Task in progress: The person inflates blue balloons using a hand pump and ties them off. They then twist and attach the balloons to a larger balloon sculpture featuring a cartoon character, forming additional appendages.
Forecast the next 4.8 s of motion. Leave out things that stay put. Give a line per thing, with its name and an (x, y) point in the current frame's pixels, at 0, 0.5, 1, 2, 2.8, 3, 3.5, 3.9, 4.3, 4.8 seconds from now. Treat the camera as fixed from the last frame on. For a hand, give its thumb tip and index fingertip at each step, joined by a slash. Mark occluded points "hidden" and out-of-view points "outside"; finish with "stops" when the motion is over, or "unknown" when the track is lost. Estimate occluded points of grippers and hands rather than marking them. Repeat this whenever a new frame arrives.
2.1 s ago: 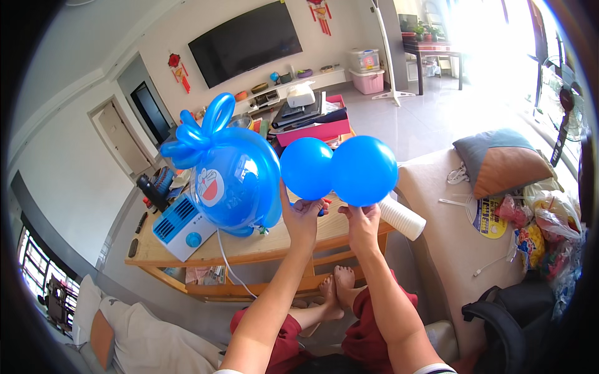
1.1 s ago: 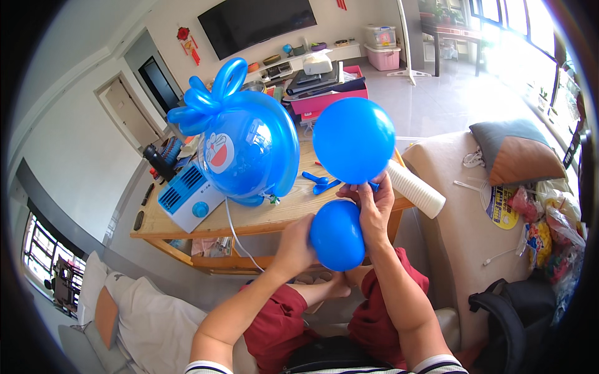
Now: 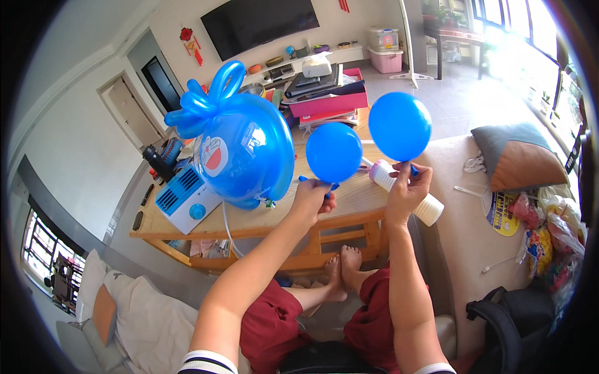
small round blue balloon: (334, 152) (307, 129) (302, 132) stops
small round blue balloon: (400, 126) (343, 131) (337, 137) (312, 162) stops
small round blue balloon: (323, 192) (323, 192) (330, 186) (287, 253) (202, 241) (170, 227) (168, 234) (184, 240) (194, 248) (159, 230)
white and pink hand pump: (400, 186) (400, 186) (400, 186) (397, 190) (388, 261) (334, 325) (323, 335) (322, 341) (311, 365) (268, 347)
left hand: (330, 184)/(331, 189) (308, 150)/(310, 152) (330, 190)/(330, 184) (290, 260)/(291, 254) (200, 243)/(198, 236) (177, 224)/(175, 219) (169, 225)/(172, 219) (193, 234)/(193, 231) (205, 240)/(210, 241) (189, 239)/(200, 247)
right hand: (406, 162)/(409, 168) (348, 162)/(352, 162) (342, 168)/(344, 165) (400, 195)/(407, 171) (404, 276)/(419, 244) (364, 331)/(367, 301) (353, 339)/(358, 311) (343, 351)/(349, 323) outside/(328, 346) outside/(305, 340)

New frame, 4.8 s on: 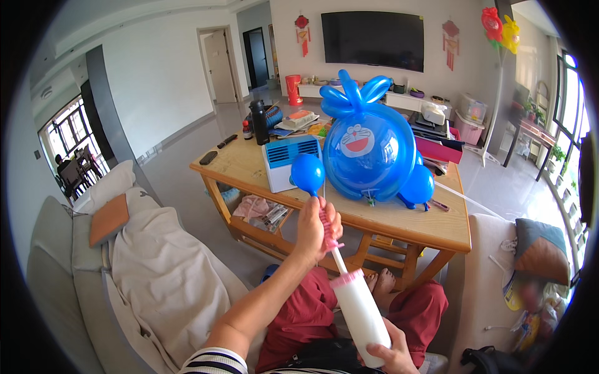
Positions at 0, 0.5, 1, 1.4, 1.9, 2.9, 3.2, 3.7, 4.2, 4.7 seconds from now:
small round blue balloon: (307, 173) (259, 145) (264, 147) (279, 175) (293, 177) (325, 233) (323, 211) (342, 221) (341, 229) (338, 228)
white and pink hand pump: (358, 310) (351, 333) (349, 323) (352, 302) (461, 226) (451, 195) stops
left hand: (313, 195)/(320, 206) (279, 173)/(283, 184) (275, 179)/(278, 188) (294, 211)/(300, 224) (287, 218)/(292, 231) (342, 253)/(344, 262) (336, 250)/(338, 258) (350, 256)/(346, 254) (346, 261)/(345, 255) (346, 259)/(345, 256)
right hand: (366, 347)/(364, 321) (369, 368)/(363, 336) (367, 364)/(366, 327) (357, 343)/(366, 307) (448, 258)/(465, 237) (384, 238)/(383, 234) (337, 253)/(333, 252) (343, 254)/(339, 260) (338, 262)/(335, 261) (338, 261)/(337, 261)

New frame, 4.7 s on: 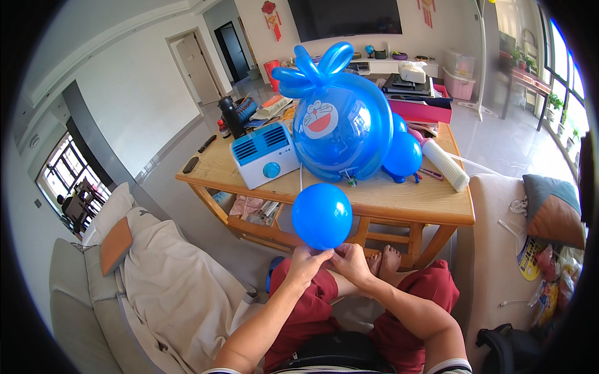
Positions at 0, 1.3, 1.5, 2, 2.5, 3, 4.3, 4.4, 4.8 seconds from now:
small round blue balloon: (322, 216) (253, 194) (297, 208) (299, 261) (323, 221) (332, 242) (319, 244) (324, 235) (334, 233)
left hand: (333, 250)/(332, 246) (286, 220)/(285, 218) (318, 240)/(316, 234) (293, 262)/(294, 245) (294, 244)/(291, 244) (303, 265)/(310, 256) (305, 257)/(309, 242) (308, 255)/(309, 242) (317, 266)/(323, 262)
right hand: (328, 251)/(327, 251) (328, 257)/(329, 255) (318, 257)/(317, 245) (340, 241)/(341, 248) (315, 265)/(317, 263) (326, 258)/(323, 250) (324, 272)/(315, 259) (324, 267)/(317, 254) (330, 257)/(327, 257)

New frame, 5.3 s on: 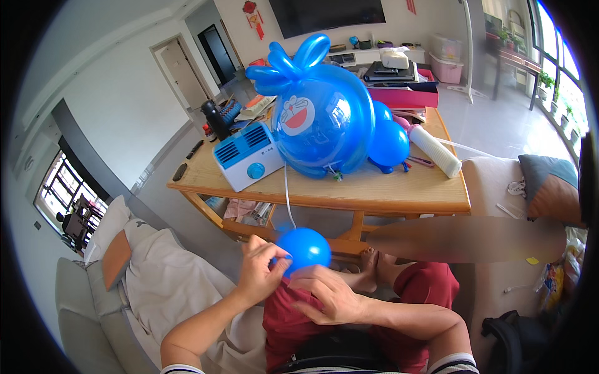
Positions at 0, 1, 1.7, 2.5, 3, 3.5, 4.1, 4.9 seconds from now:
small round blue balloon: (303, 252) (387, 244) (410, 173) (381, 166) (389, 155) (384, 147) stops
small round blue balloon: (386, 169) (386, 169) (365, 177) (342, 186) (347, 185) (350, 182) (353, 205) (351, 243)
left hand: (291, 262)/(288, 258) (374, 205)/(378, 197) (381, 185)/(380, 178) (346, 181)/(352, 183) (345, 163)/(357, 172) (339, 157)/(353, 163) (349, 193)/(355, 193) (343, 232)/(353, 233)
right hand: (296, 299)/(294, 278) (400, 207)/(399, 212) (438, 185)/(439, 183) (389, 194)/(390, 167) (391, 186)/(396, 162) (389, 185)/(394, 160) (357, 212)/(356, 202) (353, 238)/(353, 235)

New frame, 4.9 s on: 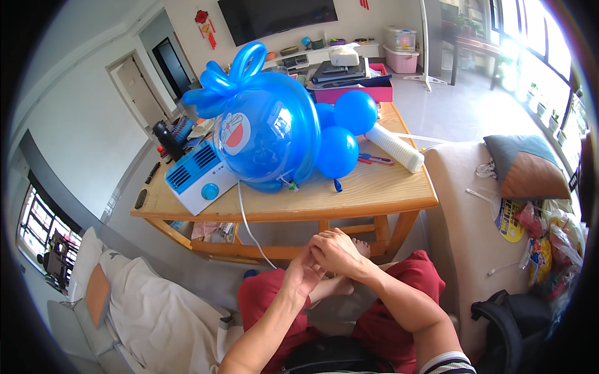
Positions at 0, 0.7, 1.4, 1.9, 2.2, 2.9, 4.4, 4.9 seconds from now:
small round blue balloon: (315, 255) (319, 278) (317, 277) (320, 283) (311, 278) (171, 236) (152, 229) (126, 241)
white and pink hand pump: (393, 147) (397, 145) (424, 147) (435, 160) (436, 137) (265, 276) (256, 315) (253, 319)
left hand: (306, 244)/(316, 244) (315, 273)/(320, 275) (311, 275)/(319, 276) (313, 279)/(320, 279) (305, 275)/(311, 273) (166, 233)/(172, 230) (166, 238)/(173, 247) (145, 243)/(147, 250)
right hand: (315, 250)/(316, 247) (410, 162)/(426, 150) (440, 161)/(445, 165) (452, 171)/(457, 181) (447, 169)/(445, 168) (300, 302)/(291, 269) (276, 331)/(274, 320) (277, 338)/(274, 324)

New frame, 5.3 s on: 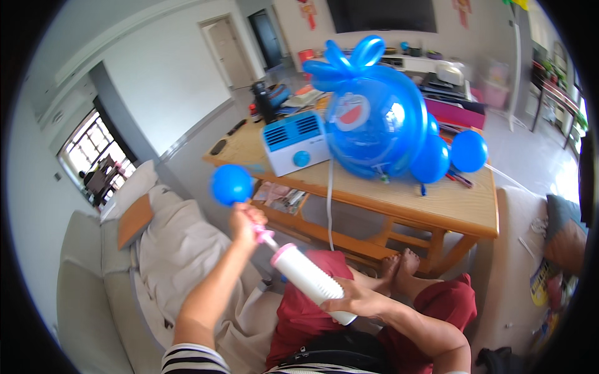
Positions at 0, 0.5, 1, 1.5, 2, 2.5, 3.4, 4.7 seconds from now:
small round blue balloon: (231, 185) (218, 188) (192, 168) (290, 219) (304, 221) (333, 226) (388, 195) (478, 176)
white and pink hand pump: (309, 280) (315, 276) (501, 170) (488, 180) (475, 172) (480, 175) (480, 175) hidden
left hand: (245, 204)/(242, 213) (238, 204)/(243, 217) (224, 188)/(226, 200) (297, 236)/(297, 248) (322, 246)/(318, 259) (345, 246)/(349, 260) (380, 250)/(379, 264) (407, 214)/(405, 221)
right hand: (321, 308)/(319, 292) (329, 304)/(330, 279) (476, 199)/(502, 187) (483, 198)/(502, 189) (479, 187)/(499, 181) (355, 261)/(354, 255) (381, 233)/(375, 237) (457, 201)/(453, 204)

